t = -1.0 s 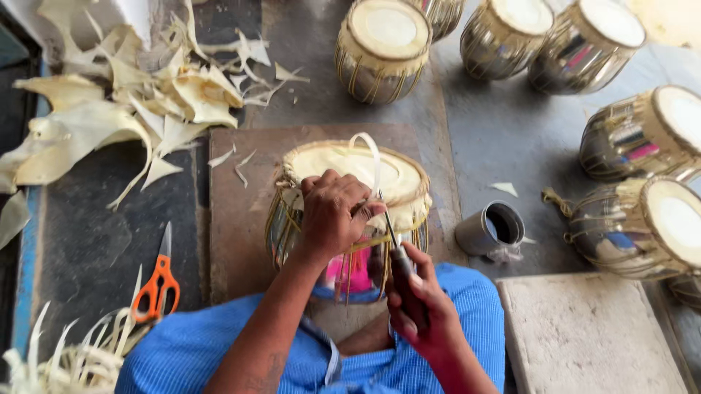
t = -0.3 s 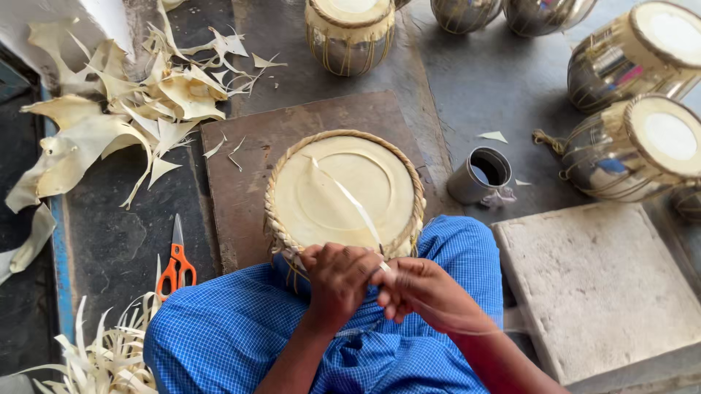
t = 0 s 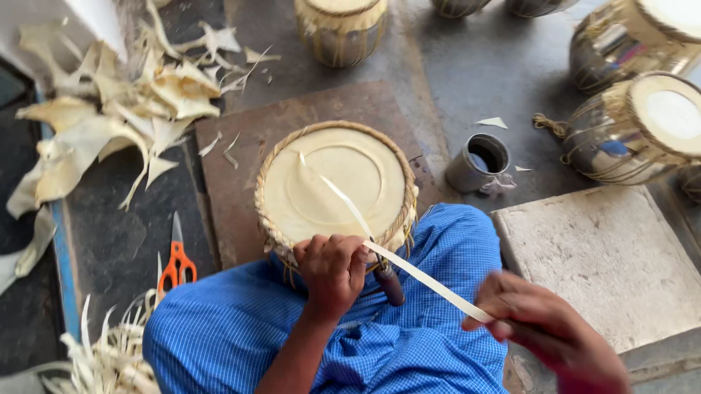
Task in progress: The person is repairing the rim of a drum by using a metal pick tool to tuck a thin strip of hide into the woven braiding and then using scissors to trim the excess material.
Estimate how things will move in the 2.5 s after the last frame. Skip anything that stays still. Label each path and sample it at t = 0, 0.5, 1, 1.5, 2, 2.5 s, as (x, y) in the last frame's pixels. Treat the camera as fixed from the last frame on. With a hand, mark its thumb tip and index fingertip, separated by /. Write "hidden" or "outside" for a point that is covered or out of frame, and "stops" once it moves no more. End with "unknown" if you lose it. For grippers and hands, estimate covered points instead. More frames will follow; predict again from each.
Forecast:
thin cream hide strip: (386, 253) (347, 223) stops
left hand: (364, 243)/(358, 240) (383, 258)/(377, 235) (373, 251)/(369, 243) (361, 249)/(350, 246) (362, 253)/(353, 250) (367, 257)/(359, 254)
right hand: (495, 328)/(479, 330) (380, 262)/(375, 252) (386, 253)/(391, 224) (397, 246)/(398, 222) (392, 246)/(391, 229) (386, 247)/(386, 229)

